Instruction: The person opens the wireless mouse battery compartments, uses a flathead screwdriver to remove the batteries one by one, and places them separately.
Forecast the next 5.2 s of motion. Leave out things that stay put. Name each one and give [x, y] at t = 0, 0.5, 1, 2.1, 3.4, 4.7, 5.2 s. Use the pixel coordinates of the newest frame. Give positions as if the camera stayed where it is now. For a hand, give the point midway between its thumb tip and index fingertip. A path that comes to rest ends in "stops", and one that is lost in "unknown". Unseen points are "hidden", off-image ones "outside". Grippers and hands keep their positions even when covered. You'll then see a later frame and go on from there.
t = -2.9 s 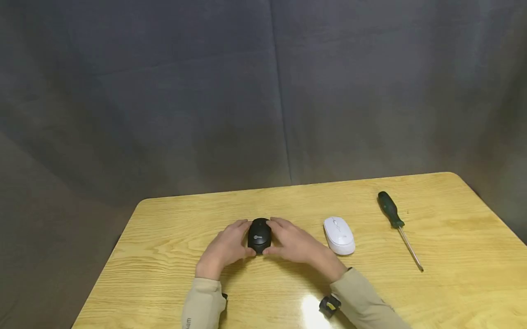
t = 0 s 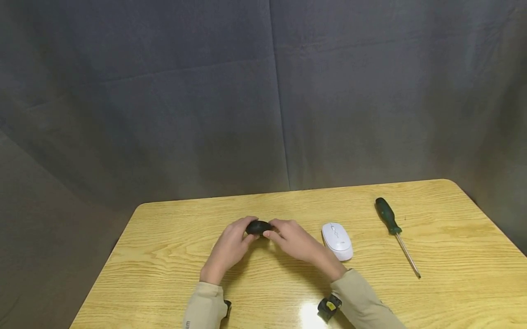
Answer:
black wireless mouse: [259, 228] [262, 230] [262, 227] [265, 230] stops
left hand: [260, 223] [261, 213] [259, 210] [261, 212] [263, 216] stops
right hand: [266, 229] [269, 217] [269, 213] stops

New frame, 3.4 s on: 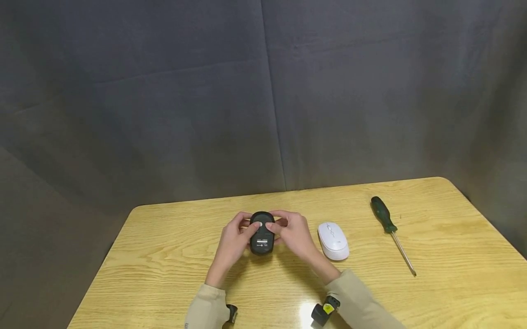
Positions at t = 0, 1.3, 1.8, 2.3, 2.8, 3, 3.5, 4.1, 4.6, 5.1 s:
black curved battery cover: [265, 216] [268, 215] [268, 214] [270, 208] [277, 204] [283, 200] [286, 205] [286, 225] [285, 241] [287, 243]
gold and black battery: hidden hidden hidden hidden [276, 228] [275, 227] [269, 223] stops
right hand: [268, 216] [269, 215] [268, 213] [270, 212] [277, 206] [283, 201] [286, 203] [287, 219] [286, 234] [288, 238]

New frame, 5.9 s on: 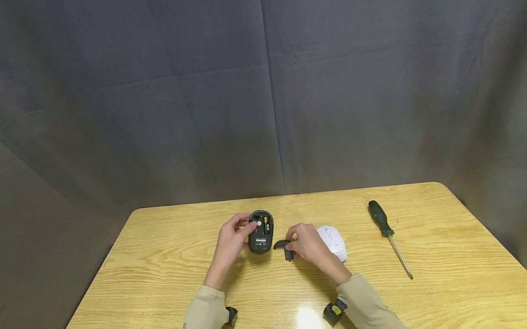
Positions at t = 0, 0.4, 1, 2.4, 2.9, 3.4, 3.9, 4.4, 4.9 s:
green-handled flathead screwdriver: [387, 232] [387, 232] [387, 232] [387, 232] [387, 232] [387, 233] [387, 232] [383, 218] hidden
right hand: [286, 241] [287, 241] [291, 220] [367, 206] [377, 210] [378, 222] [377, 225] [375, 212] unknown

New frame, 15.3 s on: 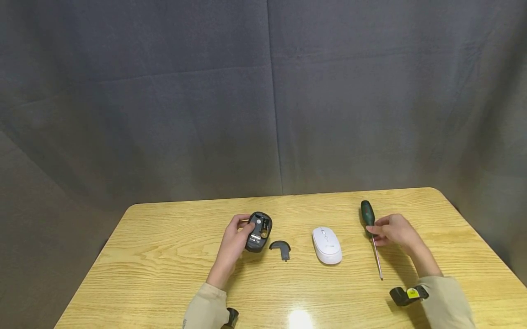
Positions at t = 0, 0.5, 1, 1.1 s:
right hand: [366, 224] [366, 226] [366, 213] unknown

